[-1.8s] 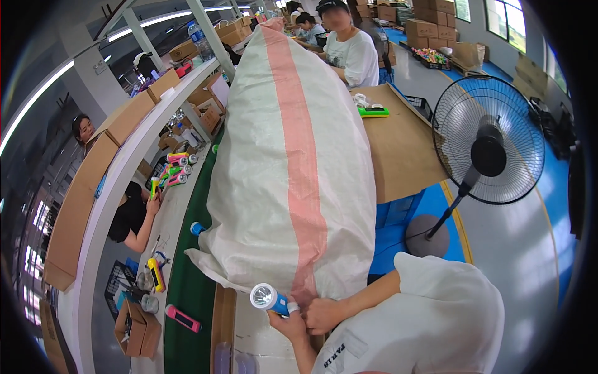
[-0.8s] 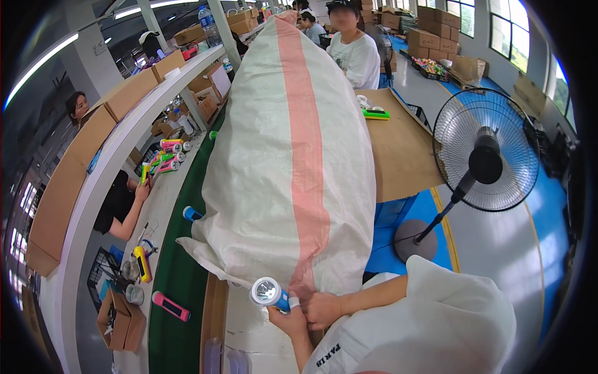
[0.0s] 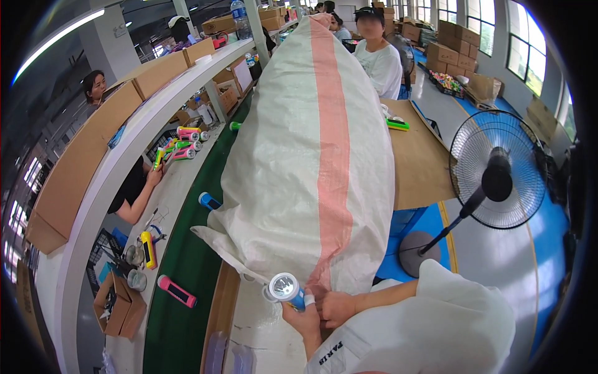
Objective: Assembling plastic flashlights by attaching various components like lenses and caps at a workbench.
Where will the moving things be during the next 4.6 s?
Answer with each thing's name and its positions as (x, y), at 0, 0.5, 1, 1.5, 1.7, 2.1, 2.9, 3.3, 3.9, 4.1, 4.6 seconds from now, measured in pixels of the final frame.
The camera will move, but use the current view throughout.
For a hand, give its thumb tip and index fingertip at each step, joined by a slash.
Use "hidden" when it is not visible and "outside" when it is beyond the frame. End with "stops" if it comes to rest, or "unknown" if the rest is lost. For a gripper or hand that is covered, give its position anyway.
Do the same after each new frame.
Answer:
blue and yellow flashlight: (292, 294) (295, 292) (296, 289) (264, 293) (248, 294) (223, 295) (250, 298) (271, 295) (255, 319) (252, 319) (205, 338)
left hand: (306, 292)/(295, 289) (309, 291)/(295, 288) (311, 288)/(296, 289) (259, 306)/(244, 309) (276, 292)/(264, 290) (284, 307)/(274, 303) (274, 296)/(260, 295) (280, 299)/(262, 298) (255, 313)/(233, 315) (253, 317)/(233, 318) (207, 325)/(204, 327)

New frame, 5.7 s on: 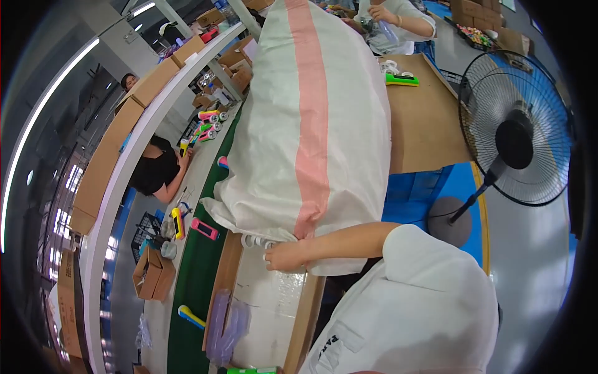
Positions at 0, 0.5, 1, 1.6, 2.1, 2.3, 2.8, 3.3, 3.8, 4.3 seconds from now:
white plastic ring cap: hidden hidden hidden (238, 277) (239, 277) (239, 282) (248, 293) (248, 292) (247, 289) (244, 293)
clear round lens: hidden hidden hidden hidden (224, 287) (240, 284) (250, 294) (248, 293) hidden hidden
left hand: outside (136, 355)/(127, 351) (220, 299)/(212, 286) (229, 298)/(224, 294) (219, 290)/(217, 288) (236, 286)/(234, 285) (250, 297)/(243, 293) (247, 300)/(240, 296) (234, 312)/(228, 309) (245, 363)/(229, 366)
right hand: (281, 271)/(275, 267) (261, 287)/(249, 280) (257, 276)/(245, 264) (249, 282)/(230, 270) (249, 286)/(230, 269) (250, 290)/(228, 274) (261, 298)/(234, 288) (261, 297)/(237, 289) (259, 294)/(237, 286) (257, 299)/(234, 290)

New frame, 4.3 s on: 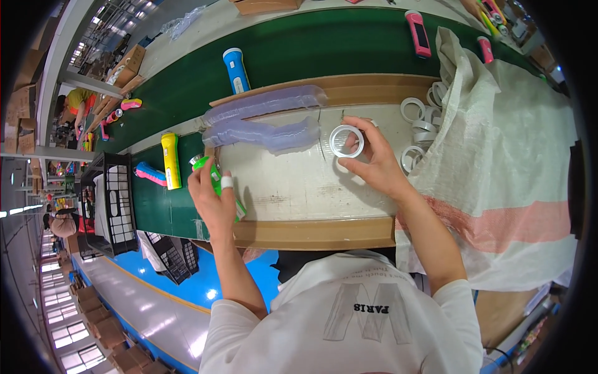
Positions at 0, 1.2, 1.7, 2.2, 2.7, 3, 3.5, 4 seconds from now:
short stack of clear lenses: hidden (320, 97) (319, 97) (335, 84) (486, 182) (516, 263) (537, 288) (539, 266)
left hand: (231, 176)/(214, 159) (289, 113)/(290, 98) (280, 107)/(278, 94) (282, 100)/(280, 89) (443, 202)/(471, 145) (499, 244)/(529, 259) (478, 262)/(499, 259) (470, 246)/(483, 243)
right hand: (344, 164)/(344, 122) (321, 108)/(329, 87) (314, 104)/(323, 86) (341, 89)/(347, 75) (494, 195)/(495, 173) (519, 266)/(525, 249) (539, 293)/(539, 290) (541, 267)/(542, 269)

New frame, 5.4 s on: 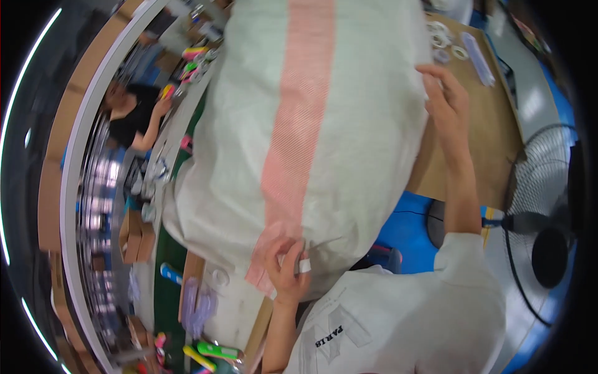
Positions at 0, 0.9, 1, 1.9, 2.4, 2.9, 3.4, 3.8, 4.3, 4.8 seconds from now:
green and pink flashlight: (219, 352) (219, 352) (219, 352) (219, 352) (219, 352) (215, 344) (198, 326) (192, 325) (188, 323) (197, 319)
white plastic ring cap: (220, 279) (224, 269) (221, 270) (202, 275) (206, 269) (208, 275) (206, 276) (204, 281) (204, 283) (211, 288)
left hand: (304, 254)/(301, 244) (198, 284)/(196, 274) (198, 285)/(197, 275) (219, 287)/(219, 283) (208, 287)/(205, 283) (233, 343)/(211, 345) (216, 345)/(194, 327) (206, 346)/(185, 321) (178, 338)/(183, 317) (205, 341)/(188, 321)
right hand: (427, 77)/(417, 70) (234, 275)/(226, 266) (232, 276)/(223, 268) (215, 284)/(190, 268) (219, 279)/(196, 262) (220, 283)/(197, 267) (218, 287)/(193, 267) (217, 289)/(190, 274) (216, 292)/(191, 280) (223, 296)/(202, 285)

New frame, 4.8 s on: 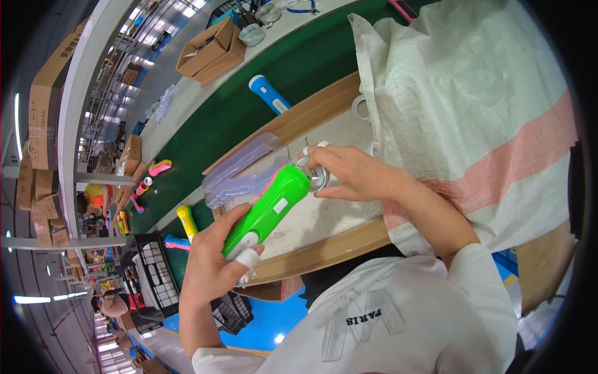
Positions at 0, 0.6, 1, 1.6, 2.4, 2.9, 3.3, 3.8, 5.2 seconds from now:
green and pink flashlight: (268, 212) (312, 262) (320, 237) (340, 224) (335, 228) (310, 261) (321, 217) (310, 264) (333, 257)
white plastic ring cap: (315, 176) (361, 250) hidden hidden hidden hidden hidden hidden (345, 208)
left hand: (257, 250)/(248, 208) (304, 269)/(306, 229) (310, 246)/(315, 213) (324, 228)/(324, 204) (317, 229)/(314, 207) (310, 271)/(311, 241) (307, 232)/(303, 205) (310, 270)/(315, 239) (351, 261)/(354, 242)
right hand: (321, 197)/(305, 164) (338, 244)/(321, 218) (342, 182)/(330, 187) (358, 174)/(352, 182) (348, 174)/(336, 181) (336, 246)/(318, 228) (334, 162)/(322, 174) (337, 242)/(330, 233) (344, 210)/(343, 192)

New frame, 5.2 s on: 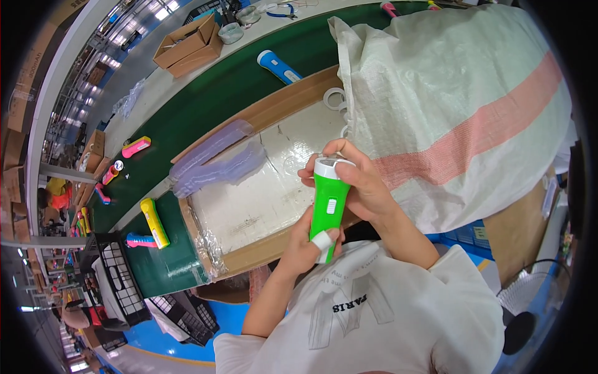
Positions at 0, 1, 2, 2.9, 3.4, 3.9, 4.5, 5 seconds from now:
green and pink flashlight: (328, 209) (343, 244) (345, 221) (338, 215) (328, 223) (341, 242) (326, 220) (290, 200)
white plastic ring cap: (333, 168) (348, 194) (350, 180) (346, 179) (336, 177) (346, 195) (336, 176) (301, 171)
left hand: (336, 230)/(335, 215) (347, 283)/(365, 247) (364, 252)/(349, 226) (348, 245)/(338, 215) (326, 241)/(338, 223) (342, 275)/(360, 240) (335, 243)/(333, 214) (285, 225)/(275, 190)
right hand: (334, 167)/(329, 157) (369, 188)/(354, 190) (351, 181)/(342, 170) (357, 178)/(341, 166) (348, 173)/(327, 163) (365, 186)/(344, 186) (355, 166)/(329, 166) (293, 169)/(299, 171)

